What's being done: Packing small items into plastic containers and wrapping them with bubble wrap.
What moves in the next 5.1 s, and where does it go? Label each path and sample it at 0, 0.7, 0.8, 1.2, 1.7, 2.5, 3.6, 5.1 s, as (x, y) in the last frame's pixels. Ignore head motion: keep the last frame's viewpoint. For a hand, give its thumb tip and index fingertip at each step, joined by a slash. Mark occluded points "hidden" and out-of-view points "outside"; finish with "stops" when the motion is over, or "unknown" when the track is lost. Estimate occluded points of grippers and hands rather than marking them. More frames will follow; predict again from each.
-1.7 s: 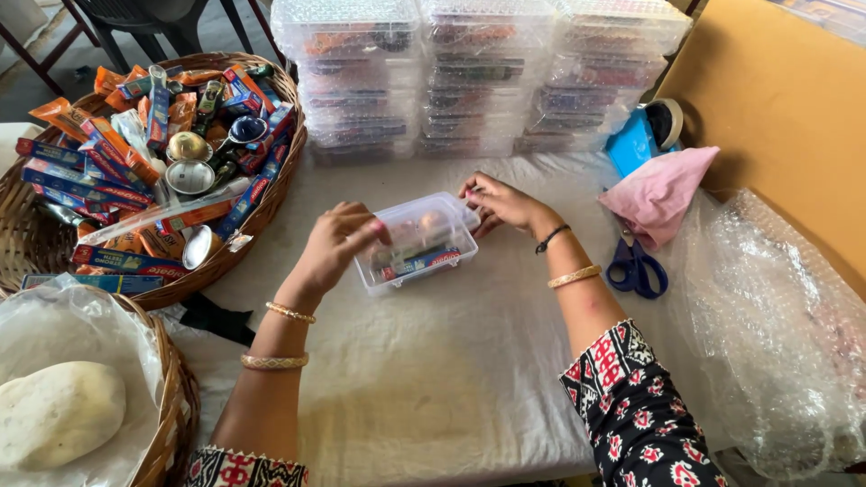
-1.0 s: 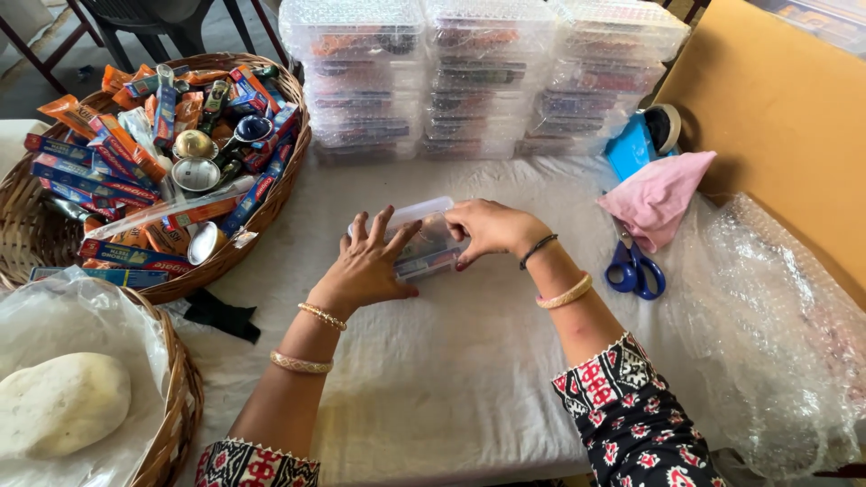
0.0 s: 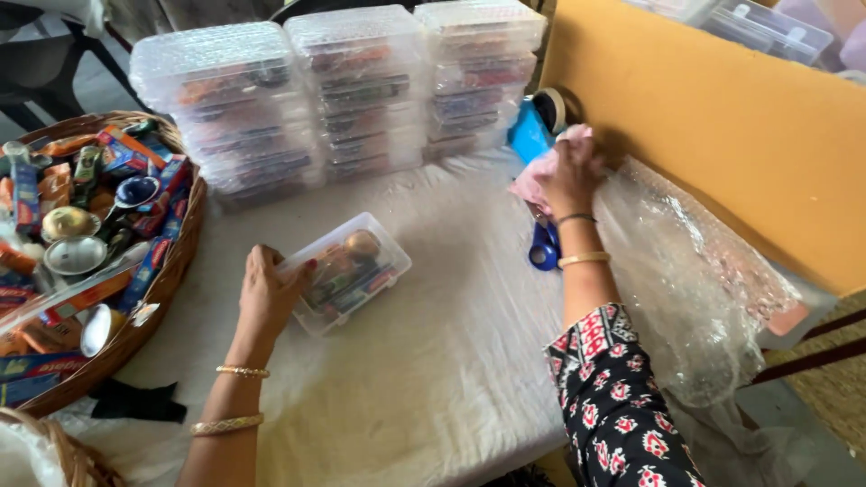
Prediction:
small clear plastic container: (345, 273) (337, 257) (327, 292) (326, 293) (270, 250) (290, 247) (310, 247) (310, 247)
pink cloth: (544, 173) (260, 253) (295, 229) (284, 251) (323, 255) (532, 158) (546, 198) (546, 198)
bubble wrap sheet: (683, 277) (683, 277) (683, 277) (683, 277) (683, 277) (683, 277) (683, 277) (692, 297)
left hand: (311, 265)/(276, 262) (275, 257)/(284, 244) (295, 250)/(301, 255) (315, 250)/(312, 253) (231, 258)/(247, 261) (301, 254)/(254, 230) (321, 461)/(277, 424) (394, 420)/(379, 374)
right hand: (532, 171)/(553, 140) (302, 279)/(282, 246) (318, 244)/(303, 220) (321, 249)/(321, 239) (350, 206)/(326, 203) (510, 181)/(538, 147) (442, 245)/(454, 234) (623, 289)/(628, 275)

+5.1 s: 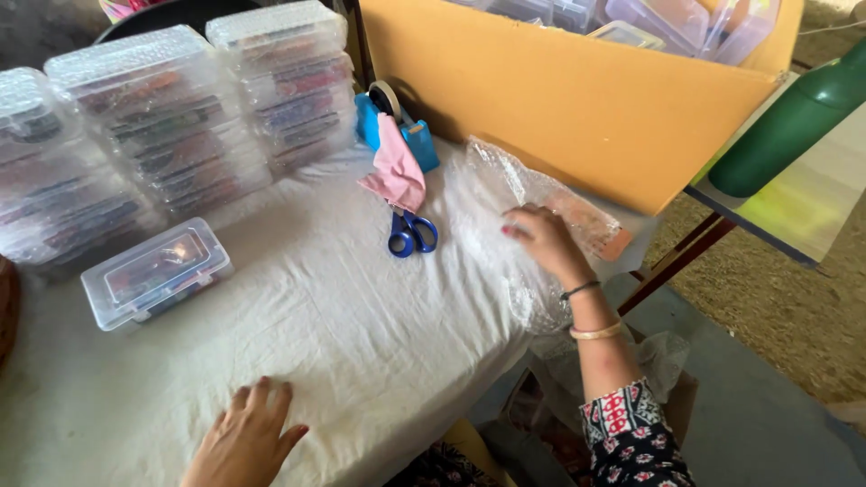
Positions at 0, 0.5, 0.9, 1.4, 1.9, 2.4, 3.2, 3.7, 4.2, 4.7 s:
bubble wrap sheet: (530, 233) (357, 337) (278, 413) (274, 371) (241, 387) (225, 402) (247, 412) (339, 348) (330, 352) (334, 356)
left hand: (307, 429)/(286, 390) (346, 324)/(321, 276) (255, 348)/(261, 307) (169, 395)/(140, 358) (325, 458)/(267, 392) (297, 435)/(238, 403) (426, 451)/(446, 409) (279, 445)/(240, 385) (231, 459)/(192, 399) (274, 392)/(250, 335)
right hand: (497, 240)/(501, 226) (393, 300)/(375, 277) (324, 379)/(298, 294) (419, 244)/(407, 219) (279, 369)/(264, 301) (388, 274)/(384, 262) (304, 355)/(293, 289) (529, 229)/(538, 221) (553, 241)/(570, 228) (460, 171)/(466, 168)

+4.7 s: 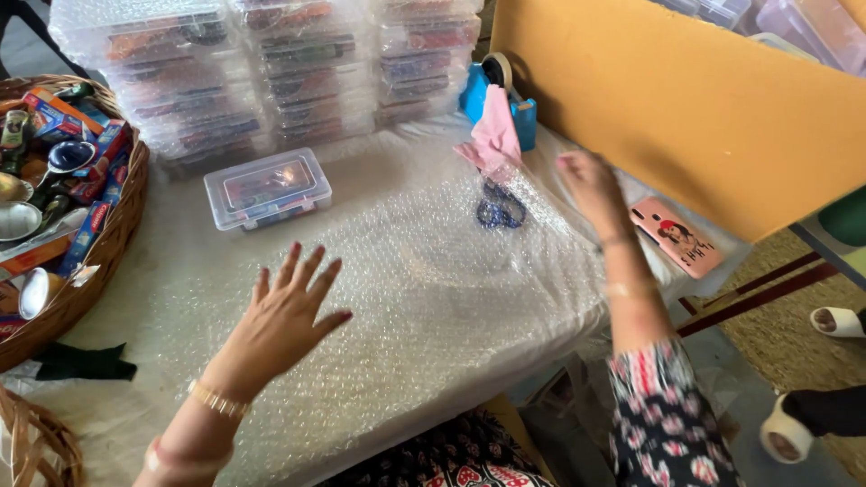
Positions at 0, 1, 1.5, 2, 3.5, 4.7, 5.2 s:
bubble wrap sheet: (399, 304) (426, 303) (351, 324) (312, 342) (309, 328) (317, 333) (319, 338)
left hand: (355, 317)/(340, 262) (331, 360)/(299, 298) (221, 363)/(218, 317) (232, 363)/(188, 315) (216, 361)/(215, 327) (204, 375)/(200, 342) (202, 383)/(194, 351)
right hand: (559, 160)/(562, 159) (588, 214)/(584, 193) (385, 234)/(372, 200) (346, 280)/(324, 252) (427, 305)/(416, 259) (458, 317)/(438, 293) (397, 232)/(389, 217)

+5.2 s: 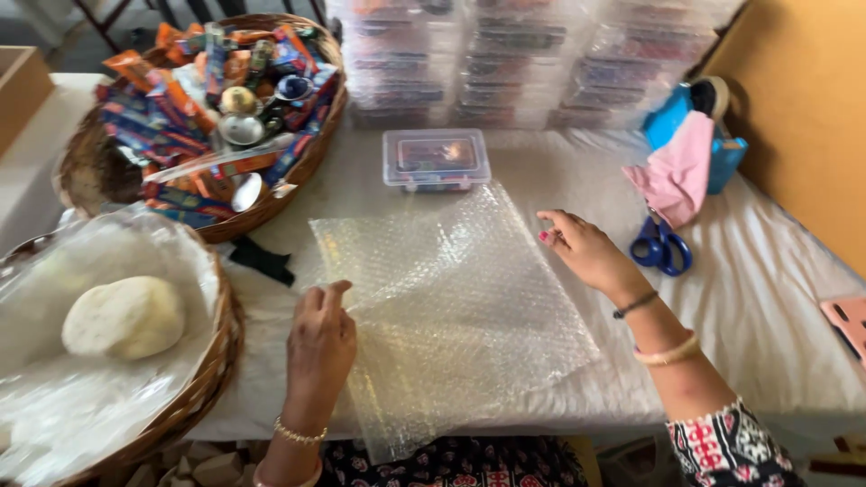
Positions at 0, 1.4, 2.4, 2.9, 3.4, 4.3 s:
bubble wrap sheet: (449, 314) (460, 315) (471, 310) (471, 301) (484, 293) (476, 297)
blue-handled scissors: (658, 239) (658, 239) (658, 239) (658, 239) (662, 228) (691, 310)
left hand: (340, 313)/(342, 284) (360, 310)/(361, 284) (439, 340)/(401, 276) (451, 352)/(422, 286) (543, 375)/(531, 305) (594, 362)/(585, 343)
right hand: (545, 235)/(540, 216) (532, 229)/(535, 197) (526, 238)/(538, 195) (541, 330)/(549, 265) (662, 245)/(674, 220) (682, 343)/(700, 304)

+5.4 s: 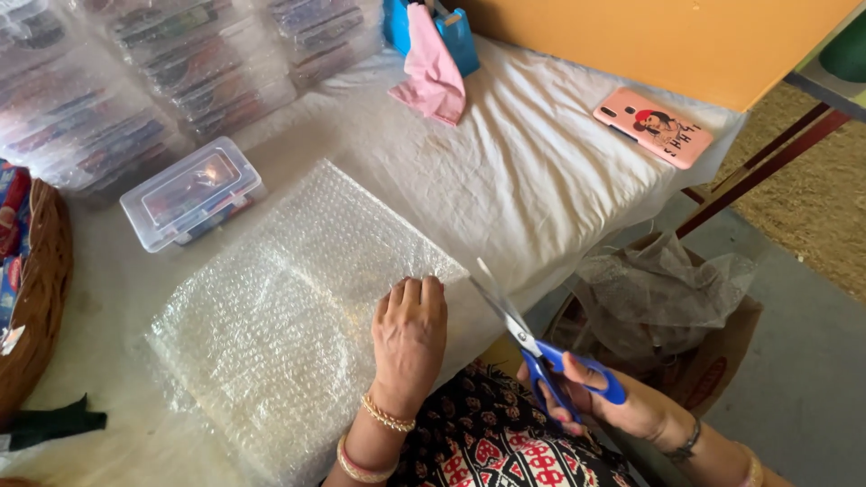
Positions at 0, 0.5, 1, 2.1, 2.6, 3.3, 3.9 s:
bubble wrap sheet: (300, 314) (307, 313) (311, 314) stops
left hand: (433, 293)/(432, 294) (433, 291)/(434, 290) (439, 296)/(444, 286) (441, 313)/(452, 281) (445, 315)/(458, 290) (450, 320)/(462, 294) (451, 325)/(459, 295)

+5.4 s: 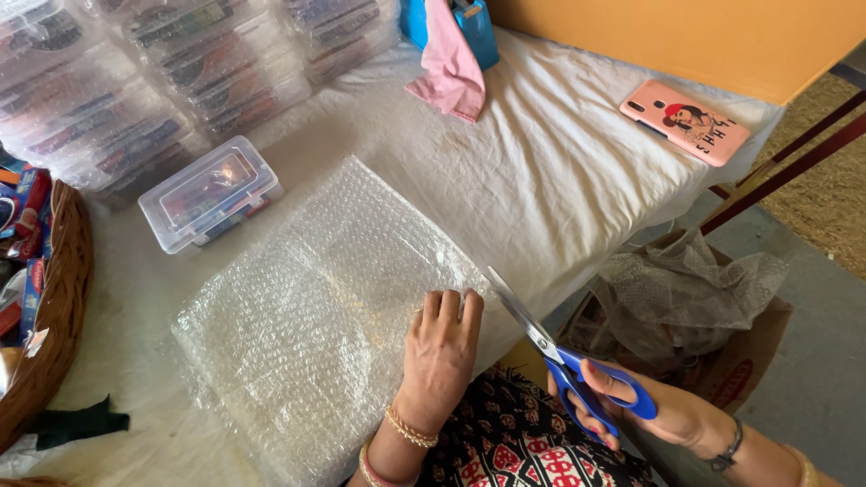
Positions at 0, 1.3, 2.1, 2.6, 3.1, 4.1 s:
bubble wrap sheet: (327, 318) (332, 317) (337, 320) (340, 321) (343, 320) (351, 321)
blue-handled scissors: (555, 353) (544, 328) (540, 326) (536, 314) (528, 303) (525, 287)
left hand: (454, 321)/(469, 294) (467, 327)/(481, 297) (470, 328)/(483, 295) (478, 332)/(488, 300) (479, 331)/(491, 302) (489, 340)/(502, 306)
right hand: (589, 359)/(551, 392) (571, 337)/(550, 368) (570, 332)/(548, 368) (569, 318)/(545, 358) (559, 310)/(544, 348) (548, 293)/(537, 326)

